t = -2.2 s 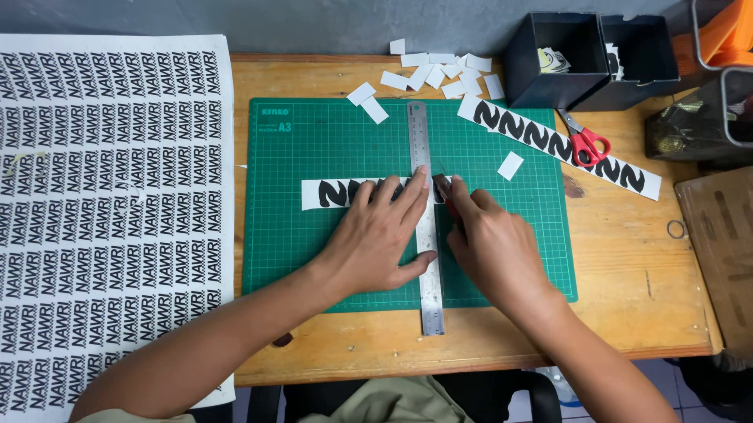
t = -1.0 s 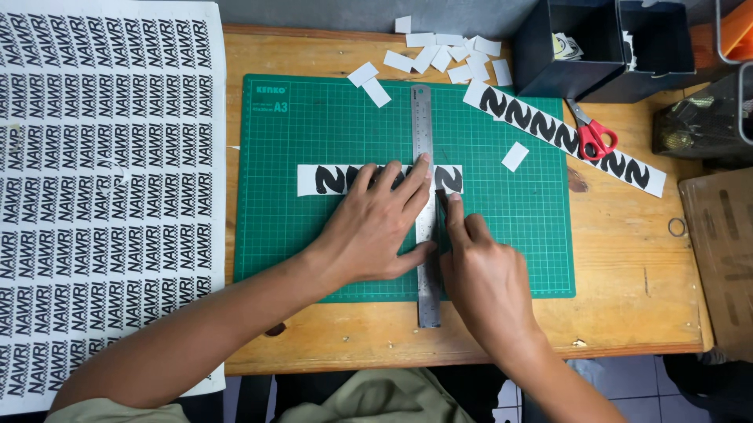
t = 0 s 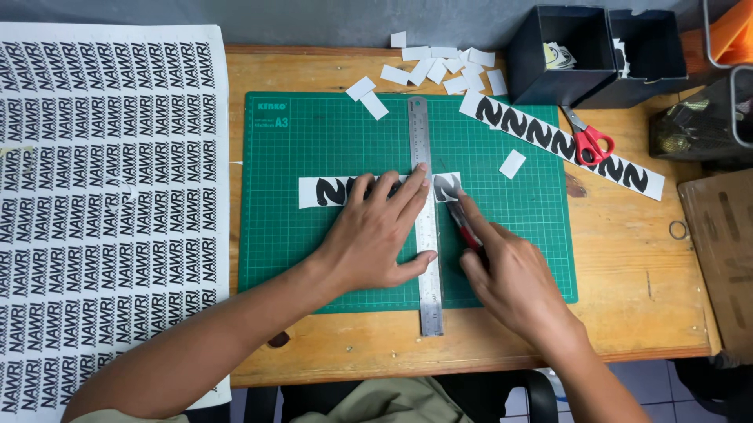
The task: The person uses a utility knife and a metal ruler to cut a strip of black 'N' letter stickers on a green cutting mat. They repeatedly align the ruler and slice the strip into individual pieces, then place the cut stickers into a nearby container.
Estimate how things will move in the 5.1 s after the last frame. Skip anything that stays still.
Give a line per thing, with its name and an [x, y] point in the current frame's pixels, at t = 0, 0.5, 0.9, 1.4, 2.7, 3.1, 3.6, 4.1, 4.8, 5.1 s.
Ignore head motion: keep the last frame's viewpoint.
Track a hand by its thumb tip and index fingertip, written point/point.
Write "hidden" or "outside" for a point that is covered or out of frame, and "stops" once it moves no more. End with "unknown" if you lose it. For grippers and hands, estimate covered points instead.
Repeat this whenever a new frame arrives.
red utility knife: [467, 233] [472, 230] [475, 224] [472, 226] [517, 214] [630, 150] [638, 125] [621, 144] [470, 186] [464, 183]
short strip of N stickers: [361, 190] [361, 190] [361, 190] [361, 190] [361, 190] [361, 190] [361, 190] [361, 190] [373, 193] [386, 193]
single N sticker: [447, 187] [448, 182] [449, 184] [451, 186] [517, 162] [656, 90] [662, 64] [659, 63] hidden hidden
left hand: [436, 255]/[426, 183] [430, 254]/[426, 185] [430, 254]/[426, 186] [432, 254]/[427, 183] [462, 238]/[513, 163] [554, 189]/[628, 109] [570, 148]/[641, 70] [546, 158]/[618, 84] [442, 242]/[413, 176] [446, 244]/[430, 173]
right hand: [473, 253]/[459, 188] [477, 247]/[463, 198] [478, 241]/[464, 189] [475, 241]/[458, 194] [517, 225]/[513, 166] [628, 161]/[646, 101] [632, 136]/[648, 80] [621, 164]/[639, 100] [449, 214]/[472, 149] [445, 213]/[466, 149]

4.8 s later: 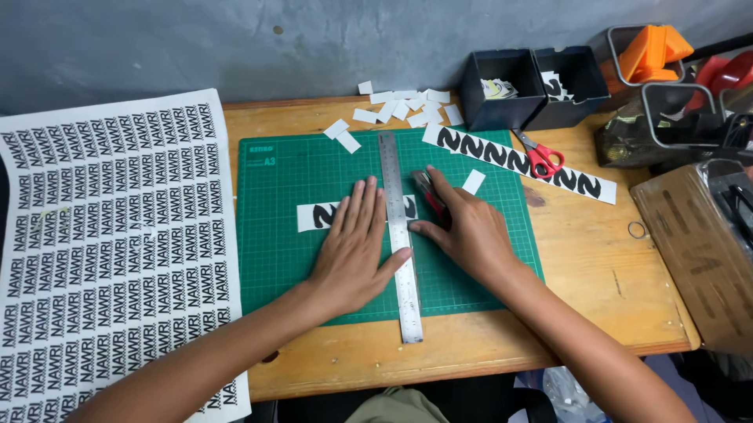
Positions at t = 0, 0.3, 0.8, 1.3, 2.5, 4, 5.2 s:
red utility knife: [433, 200] [429, 197] [433, 196] [434, 198] [434, 199] [434, 200] [409, 219]
right hand: [418, 225]/[432, 168] [414, 225]/[428, 168] [421, 218]/[434, 170] [422, 218]/[434, 170] [423, 217]/[433, 170] [435, 221]/[439, 175] [427, 248]/[417, 200]

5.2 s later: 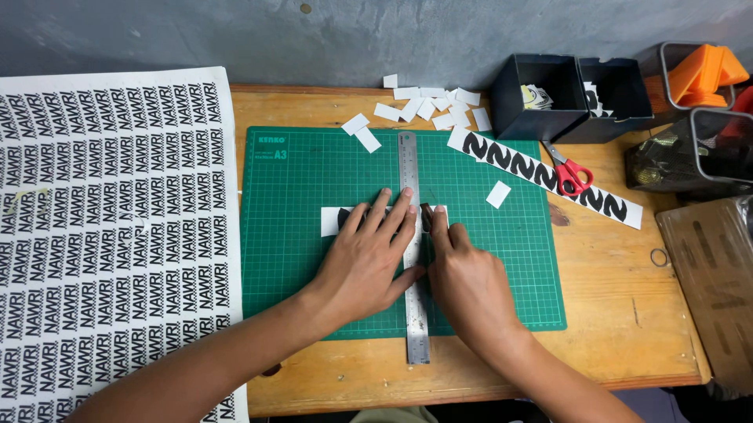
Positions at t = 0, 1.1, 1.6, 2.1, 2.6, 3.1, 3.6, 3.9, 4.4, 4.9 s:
red utility knife: [428, 230] [434, 264] [438, 231] [432, 240] [475, 267] [464, 251] [489, 239] [545, 215] [620, 153] [610, 151]
single N sticker: hidden [435, 218] [435, 218] [435, 218] [445, 219] [442, 212] [468, 187] [538, 154] [627, 99] [622, 101]
left hand: [424, 273]/[414, 214] [425, 269]/[415, 213] [424, 271]/[414, 213] [424, 271]/[414, 214] [423, 267]/[437, 215] [421, 267]/[437, 214] [430, 258]/[466, 190] [488, 245]/[539, 165] [568, 184]/[626, 106] [574, 177]/[620, 106]
right hand: [445, 262]/[439, 211] [444, 294]/[444, 243] [446, 256]/[444, 211] [443, 273]/[440, 220] [479, 291]/[470, 233] [465, 262]/[455, 224] [491, 249]/[479, 199] [543, 222]/[542, 169] [616, 160]/[629, 110] [608, 158]/[617, 115]

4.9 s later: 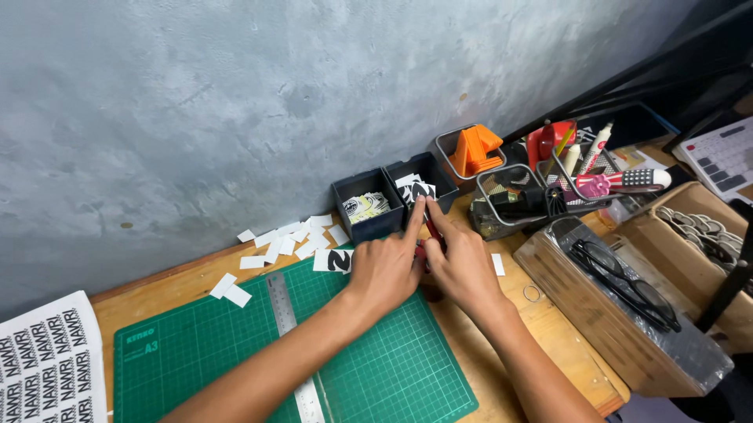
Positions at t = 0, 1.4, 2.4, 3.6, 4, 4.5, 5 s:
red utility knife: [434, 233] [332, 342] [324, 332] [320, 331] [326, 331] [317, 339] [318, 339]
metal ruler: [300, 371] [310, 382] [299, 413] [292, 399] stops
short strip of N stickers: hidden [250, 389] [269, 377] [278, 375] stops
left hand: [421, 262]/[421, 198] [308, 398]/[287, 339] outside/[276, 384] outside/[271, 365] outside/[278, 376] stops
right hand: [432, 241]/[427, 202] [325, 378]/[325, 314] [305, 370]/[318, 303] [325, 355]/[319, 310] [330, 354]/[323, 309] [313, 365]/[315, 316] [311, 363]/[315, 313]

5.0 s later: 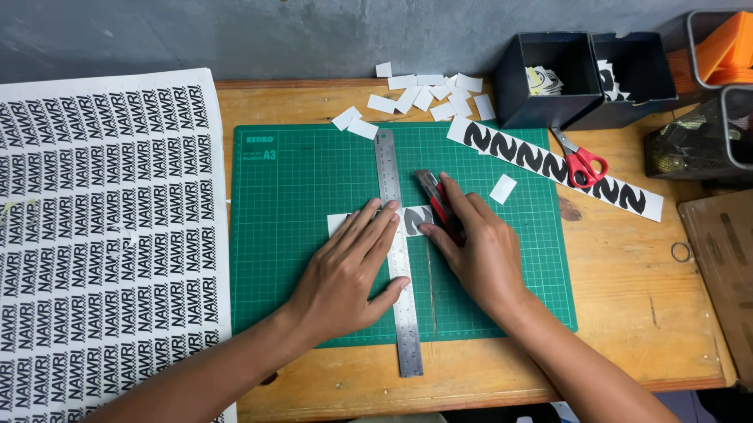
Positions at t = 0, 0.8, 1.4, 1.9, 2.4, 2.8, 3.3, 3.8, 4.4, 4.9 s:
red utility knife: [439, 206] [439, 205] [465, 187] [463, 187] [454, 214] [419, 234] [414, 232] [419, 270] [416, 231] [462, 272]
left hand: [409, 278]/[399, 220] [407, 282]/[400, 223] [409, 283]/[400, 224] [412, 286]/[400, 223] [411, 287]/[396, 232] [408, 289]/[396, 231] [403, 290]/[394, 235] [408, 287]/[394, 233] [403, 292]/[393, 238] [404, 290]/[400, 230]
right hand: [424, 225]/[444, 178] [425, 226]/[446, 177] [453, 205]/[463, 167] [454, 206]/[464, 170] [452, 242]/[455, 193] [428, 261]/[427, 215] [427, 267]/[422, 212] [434, 306]/[426, 248] [424, 265]/[420, 212] [463, 300]/[469, 238]

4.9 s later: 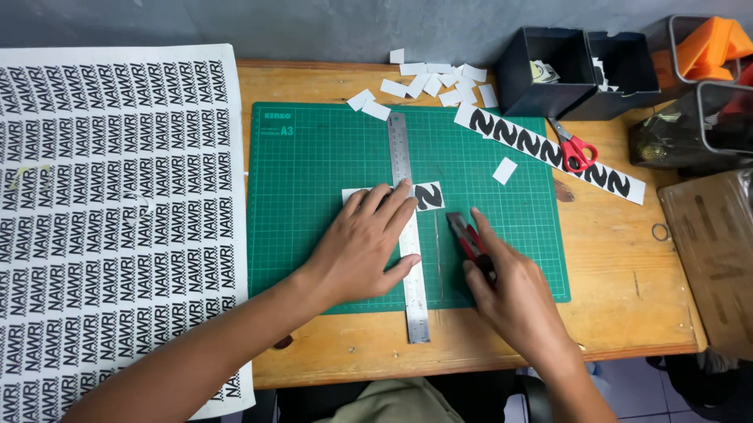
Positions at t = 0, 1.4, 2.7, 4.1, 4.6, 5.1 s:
red utility knife: [469, 244] [493, 225] [627, 126] [455, 188] [446, 189] [446, 190]
short strip of N stickers: [374, 200] [374, 200] hidden [416, 198] stops
single N sticker: [428, 196] [469, 176] [646, 67] hidden hidden hidden
left hand: [416, 260]/[414, 203] [417, 257]/[455, 179] [586, 148]/[633, 71] [423, 247]/[416, 188] [421, 251]/[410, 194] [422, 244]/[411, 186]
right hand: [471, 270]/[476, 214] [493, 236]/[483, 184] [625, 143]/[641, 90] [444, 209]/[462, 158] [429, 210]/[449, 160] [429, 209]/[448, 162]

